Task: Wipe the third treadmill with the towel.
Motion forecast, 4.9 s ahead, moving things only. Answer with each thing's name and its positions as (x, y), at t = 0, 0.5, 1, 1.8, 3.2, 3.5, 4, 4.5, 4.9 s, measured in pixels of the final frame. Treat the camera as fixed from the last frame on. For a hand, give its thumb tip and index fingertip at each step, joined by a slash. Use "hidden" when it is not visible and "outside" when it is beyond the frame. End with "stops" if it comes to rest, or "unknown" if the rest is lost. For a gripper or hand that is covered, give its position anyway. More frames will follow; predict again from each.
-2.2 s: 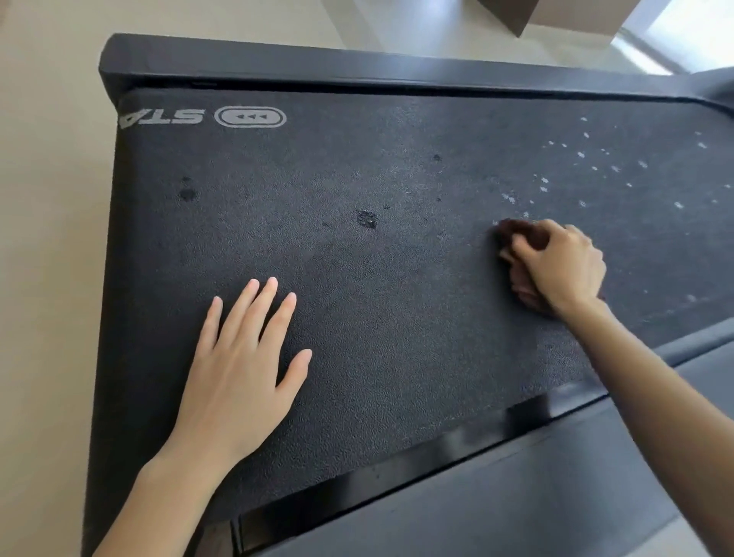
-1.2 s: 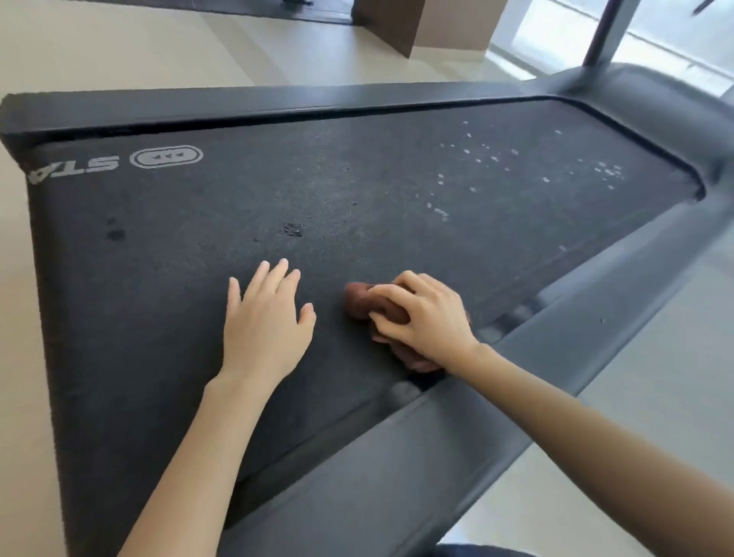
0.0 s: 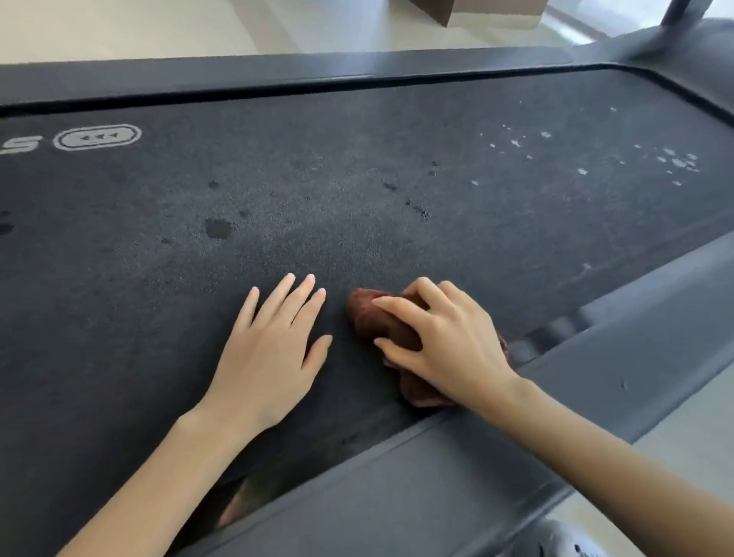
reddish-brown towel: (413, 345) (515, 268) (548, 237) (438, 257) (560, 267) (621, 247) (663, 231) (643, 383) (674, 335)
left hand: (331, 330)/(323, 286) (384, 301)/(362, 266) (386, 286)/(360, 250) (379, 280)/(357, 249) (381, 276)/(357, 253) (445, 279)/(415, 242) (521, 284)/(484, 255) (509, 281)/(486, 254) (530, 282)/(500, 251)
right hand: (380, 335)/(384, 305) (480, 249)/(490, 235) (522, 214)/(527, 201) (401, 237)/(405, 221) (533, 251)/(534, 233) (596, 227)/(605, 214) (643, 215)/(641, 201) (607, 362)/(583, 349) (631, 319)/(624, 304)

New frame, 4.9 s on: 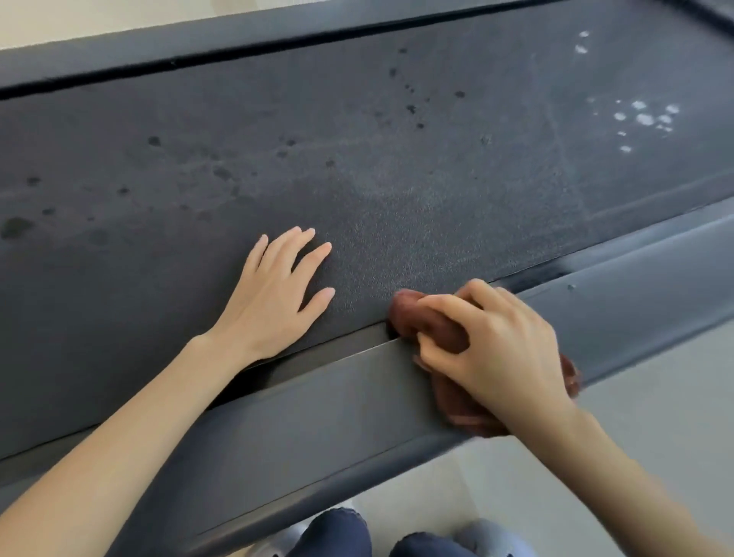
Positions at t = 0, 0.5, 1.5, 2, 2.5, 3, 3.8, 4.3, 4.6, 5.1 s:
reddish-brown towel: (470, 362) (505, 320) (533, 197) (438, 216) (409, 200) (552, 173) (558, 187) (617, 172) (680, 152) (728, 124)
left hand: (330, 287)/(326, 247) (414, 266)/(414, 229) (363, 238)/(343, 211) (376, 220)/(351, 181) (321, 247)/(302, 215) (322, 246)/(303, 216) (324, 244)/(303, 216) (480, 189)/(459, 155) (552, 164)/(527, 133) (557, 166)/(524, 144)
right hand: (422, 338)/(424, 318) (464, 286)/(472, 270) (497, 185)/(496, 166) (397, 197)/(408, 181) (377, 184)/(387, 171) (526, 146)/(544, 140) (526, 167)/(546, 156) (584, 157)/(592, 143) (645, 137)/(661, 126) (702, 106)/(708, 98)

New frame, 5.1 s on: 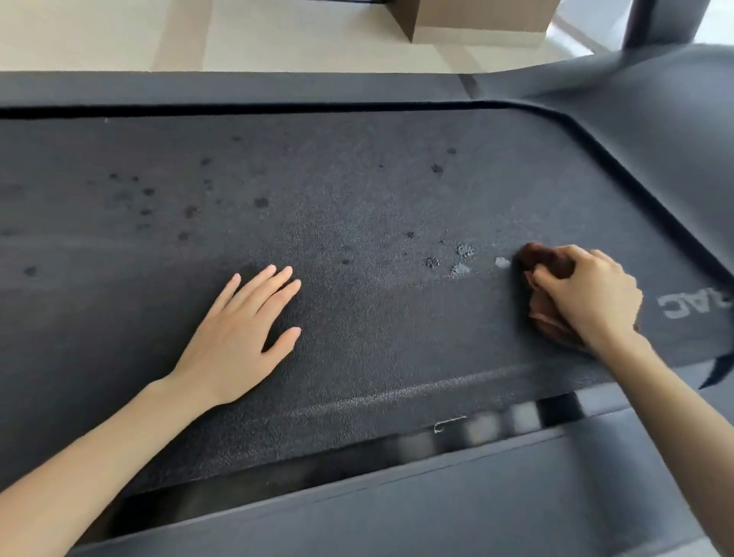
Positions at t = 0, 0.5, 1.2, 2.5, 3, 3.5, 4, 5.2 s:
reddish-brown towel: (561, 295) (459, 323) (404, 299) (568, 359) (607, 354) (620, 320) (666, 285) (511, 274)
left hand: (297, 327)/(297, 281) (250, 322)/(248, 278) (241, 328)/(240, 289) (464, 315)/(456, 271) (462, 316)/(455, 274) (460, 319)/(453, 277) (435, 333)/(441, 298) (272, 337)/(303, 308)
right hand: (530, 267)/(547, 257) (420, 295)/(432, 278) (369, 273)/(384, 256) (536, 331)/(545, 318) (571, 330)/(585, 313) (579, 291)/(601, 287) (637, 252)/(658, 257) (480, 243)/(497, 233)

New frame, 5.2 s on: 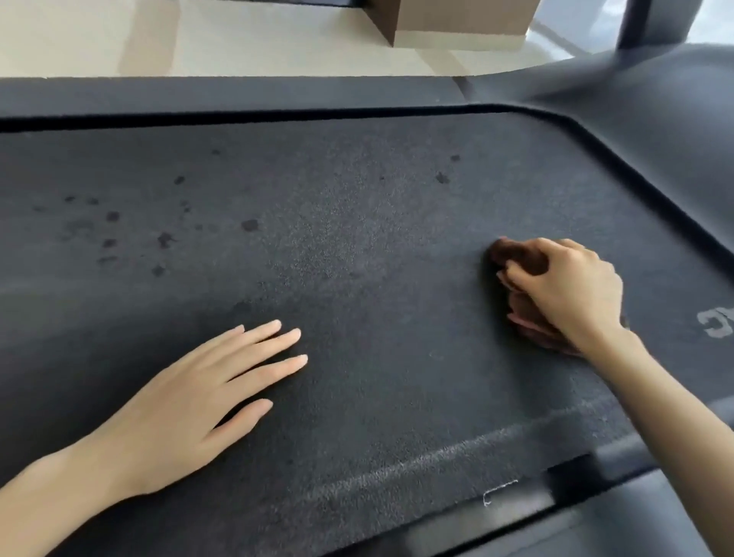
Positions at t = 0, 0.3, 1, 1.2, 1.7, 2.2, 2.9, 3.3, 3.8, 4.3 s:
reddish-brown towel: (541, 296) (430, 309) outside outside outside hidden hidden hidden hidden hidden
left hand: (276, 396)/(311, 353) (235, 405)/(270, 364) outside outside outside unknown
right hand: (504, 262)/(520, 250) (384, 284)/(401, 273) outside outside outside unknown

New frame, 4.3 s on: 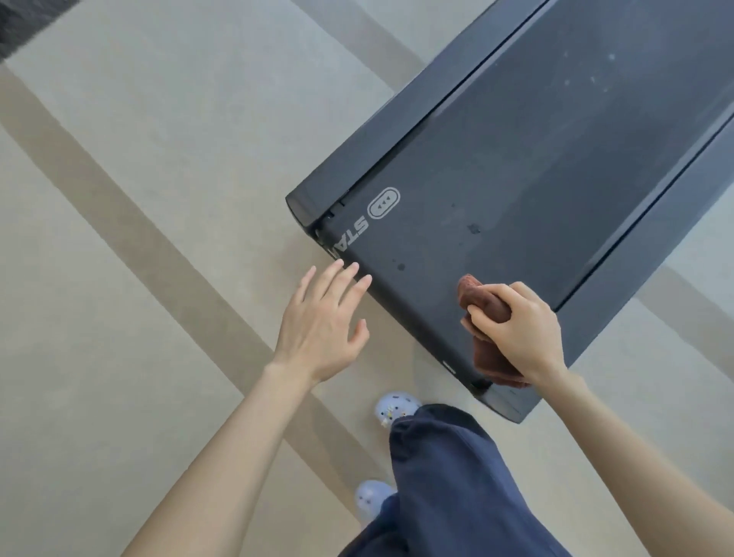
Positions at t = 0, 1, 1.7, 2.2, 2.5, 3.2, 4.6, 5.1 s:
reddish-brown towel: (495, 331) (411, 310) (403, 227) (375, 206) (391, 248) (388, 249) (438, 305) (382, 248)
left hand: (360, 319)/(363, 280) (341, 215)/(370, 202) (403, 168)/(430, 176) (390, 166)/(412, 179) (404, 205)/(425, 215) (394, 212)/(414, 226) (400, 208)/(412, 223) (398, 207)/(413, 224)
right hand: (472, 308)/(472, 296) (413, 288)/(426, 286) (416, 212)/(426, 219) (387, 196)/(397, 204) (403, 240)/(408, 252) (405, 238)/(415, 246) (456, 294)/(458, 306) (394, 239)/(402, 246)

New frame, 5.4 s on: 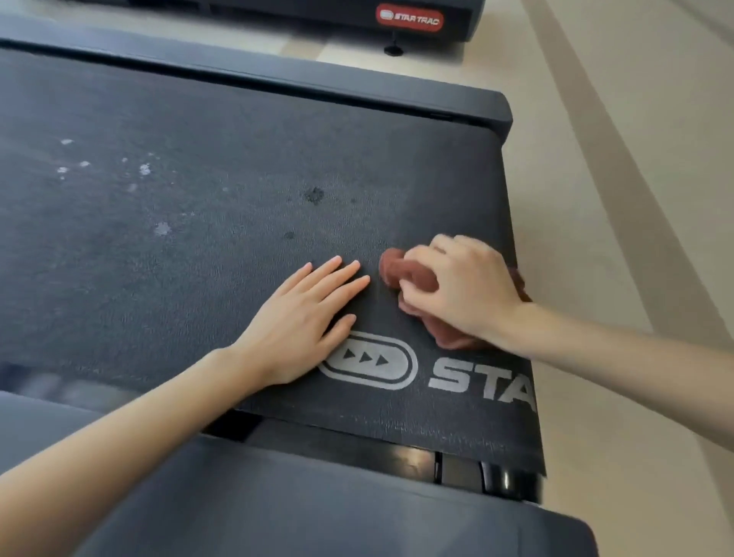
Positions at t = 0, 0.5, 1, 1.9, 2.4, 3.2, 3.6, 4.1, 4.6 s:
reddish-brown towel: (445, 296) (458, 374) (343, 310) (389, 171) (339, 202) (305, 248) (291, 345) (224, 325) (212, 325)
left hand: (355, 314)/(368, 272) (290, 348)/(318, 308) (209, 303)/(223, 257) (224, 306)/(232, 264) (132, 298)/(163, 259) (132, 294)/(165, 255) (137, 295)/(164, 253) (122, 295)/(167, 259) (122, 297)/(164, 258)
right hand: (401, 275)/(410, 261) (413, 381)/(407, 359) (294, 318)/(298, 300) (355, 154)/(366, 144) (302, 187)/(307, 177) (272, 221)/(286, 212) (264, 347)/(272, 322) (180, 321)/(209, 298) (165, 313)/(194, 297)

